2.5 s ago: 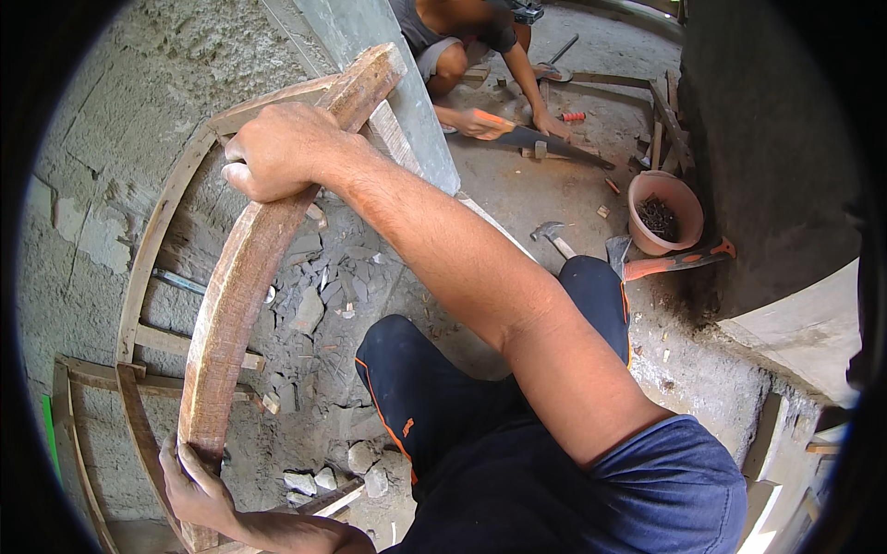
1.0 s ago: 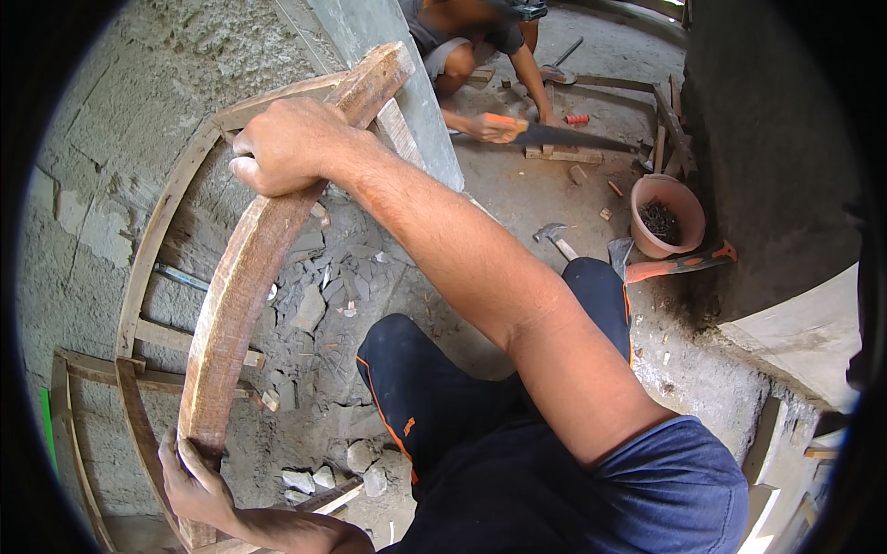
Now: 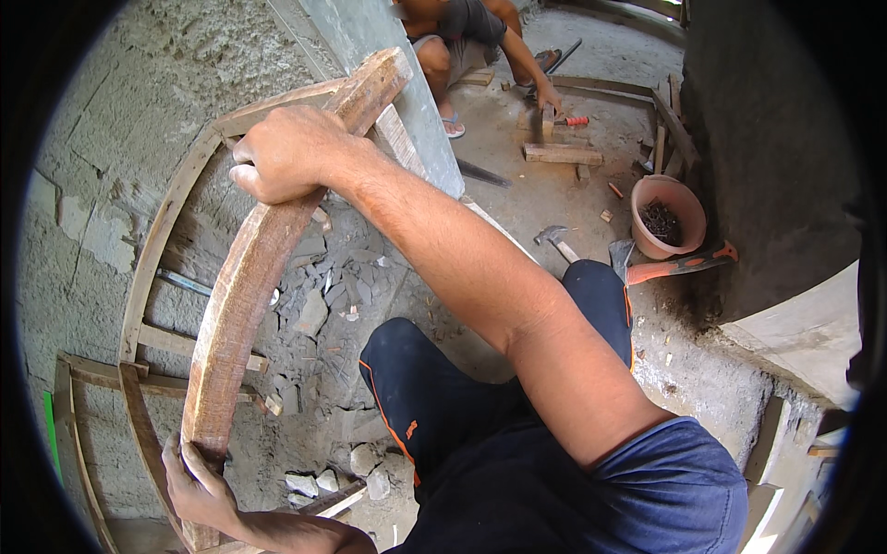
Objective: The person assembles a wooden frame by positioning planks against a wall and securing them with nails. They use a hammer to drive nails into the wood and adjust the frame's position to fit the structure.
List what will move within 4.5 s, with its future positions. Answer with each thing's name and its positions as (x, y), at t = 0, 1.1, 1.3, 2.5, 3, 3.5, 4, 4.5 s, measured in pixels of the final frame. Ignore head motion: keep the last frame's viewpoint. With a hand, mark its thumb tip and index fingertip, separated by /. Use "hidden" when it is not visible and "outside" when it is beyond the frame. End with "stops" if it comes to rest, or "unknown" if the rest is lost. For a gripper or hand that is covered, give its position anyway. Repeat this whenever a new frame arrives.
large wooden frame with legs: (249, 271) (249, 271) (250, 272) (258, 266) (263, 243) (250, 215) (218, 223) (217, 225)
U-shaped frame of three wooden planks: (607, 86) (607, 86) (607, 86) (607, 86) (547, 190) (546, 203) (534, 195) (530, 190)
left hand: (179, 445)/(172, 433) (180, 445)/(172, 435) (180, 444)/(172, 435) (185, 447)/(172, 439) (179, 448)/(171, 439) (165, 457)/(160, 452) (150, 464)/(139, 459) (151, 461)/(145, 456)

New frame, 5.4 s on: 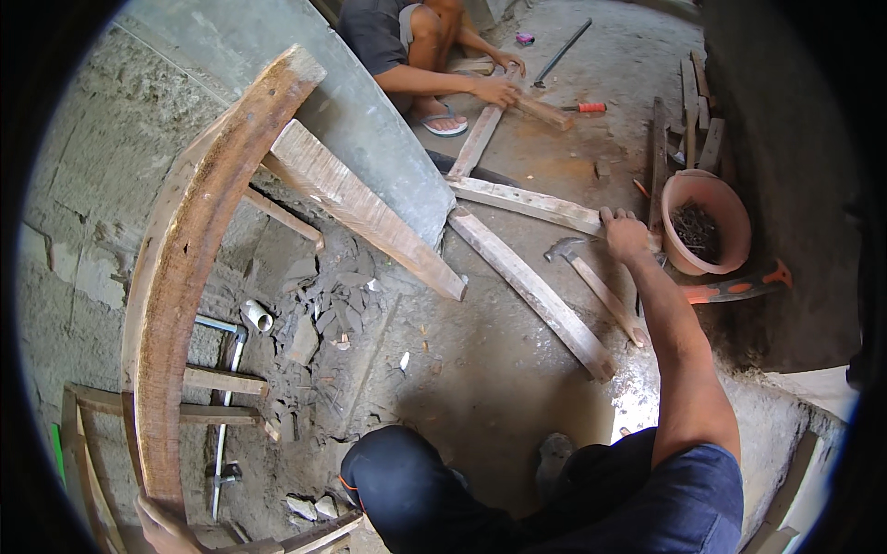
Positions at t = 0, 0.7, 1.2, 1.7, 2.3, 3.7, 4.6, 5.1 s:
large wooden frame with legs: (176, 266) (175, 267) (173, 263) (172, 231) (155, 191) (234, 236) stops
U-shaped frame of three wooden planks: (543, 208) (546, 213) (548, 216) (558, 221) (561, 226) stops
left hand: (137, 497)/(132, 488) (138, 495)/(132, 488) (135, 499)/(136, 493) (136, 413)/(105, 367) (152, 386)/(141, 351) (161, 384)/(165, 352) stops
right hand: (613, 231)/(609, 218) (615, 241)/(611, 223) (578, 236)/(584, 211) (486, 216)/(490, 196) (496, 212)/(494, 200) (499, 223)/(507, 207) stops

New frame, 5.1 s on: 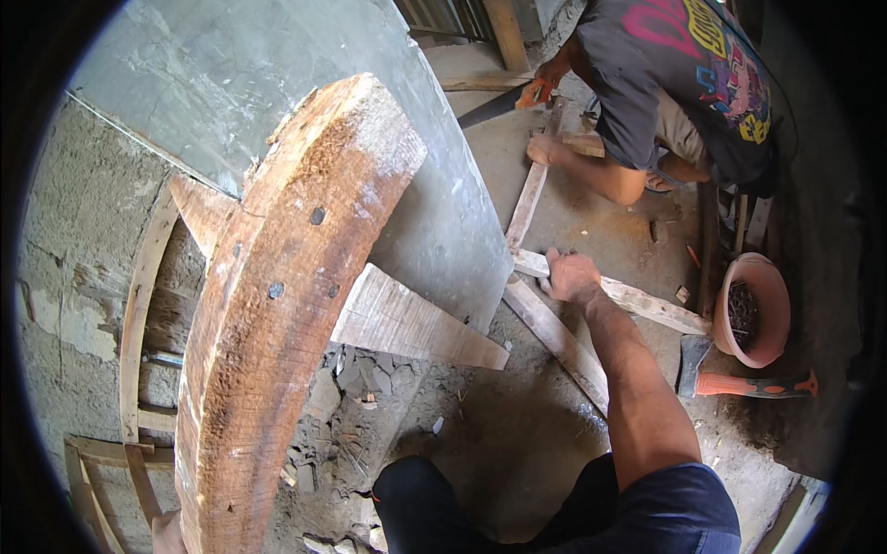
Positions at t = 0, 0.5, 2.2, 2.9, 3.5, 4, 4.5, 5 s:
large wooden frame with legs: (252, 346) (243, 344) (163, 347) (160, 346) (155, 313) (161, 332) (164, 346) (199, 371)
left hand: outside/(194, 499) outside/(198, 510) outside/(199, 500) outside/(197, 494) outside/(196, 470) outside/(201, 486) outside/(205, 492) outside/(206, 497)

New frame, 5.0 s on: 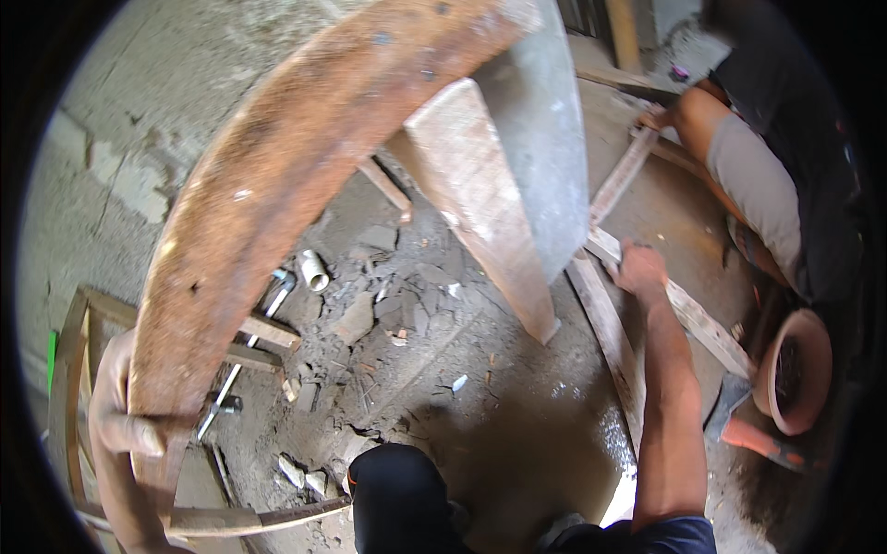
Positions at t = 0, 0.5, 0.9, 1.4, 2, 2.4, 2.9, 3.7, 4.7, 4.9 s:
large wooden frame with legs: (243, 201) (252, 254) (250, 254) (248, 262) (214, 354) (213, 359) (219, 357) stops
U-shaped frame of three wooden planks: (679, 299) (682, 302) (683, 299) (682, 297) (621, 247) (628, 254) (632, 256) (678, 286) (683, 289) (684, 289)
left hand: (160, 445)/(188, 341) (174, 459)/(201, 355) (174, 454)/(201, 367) (178, 455)/(204, 368) (208, 457)/(225, 380) (212, 457)/(219, 392) (214, 458)/(219, 394) (199, 462)/(205, 399) stops

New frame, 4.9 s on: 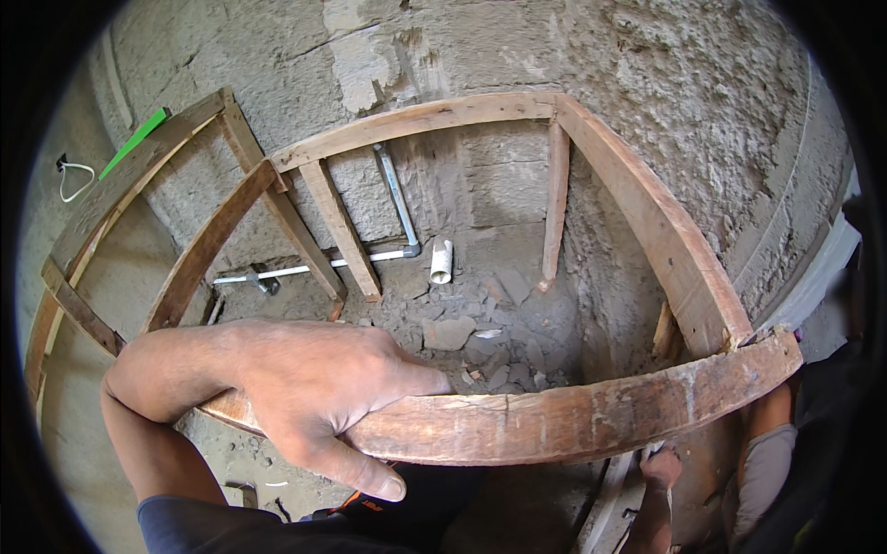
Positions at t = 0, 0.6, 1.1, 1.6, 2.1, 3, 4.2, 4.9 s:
large wooden frame with legs: (468, 427) (469, 425) (471, 425) (470, 427) (472, 426) (473, 424) (496, 417) (542, 366)
U-shaped frame of three wooden planks: (671, 496) (672, 495) (671, 495) (671, 498) (671, 497) (670, 504) (666, 515) (660, 517)
left hand: (395, 495)/(412, 428) (394, 494)/(416, 432) (394, 492)/(416, 432) (389, 494)/(410, 434) (390, 494)/(416, 433) (384, 497)/(412, 432) (373, 490)/(396, 423) (339, 478)/(388, 394)

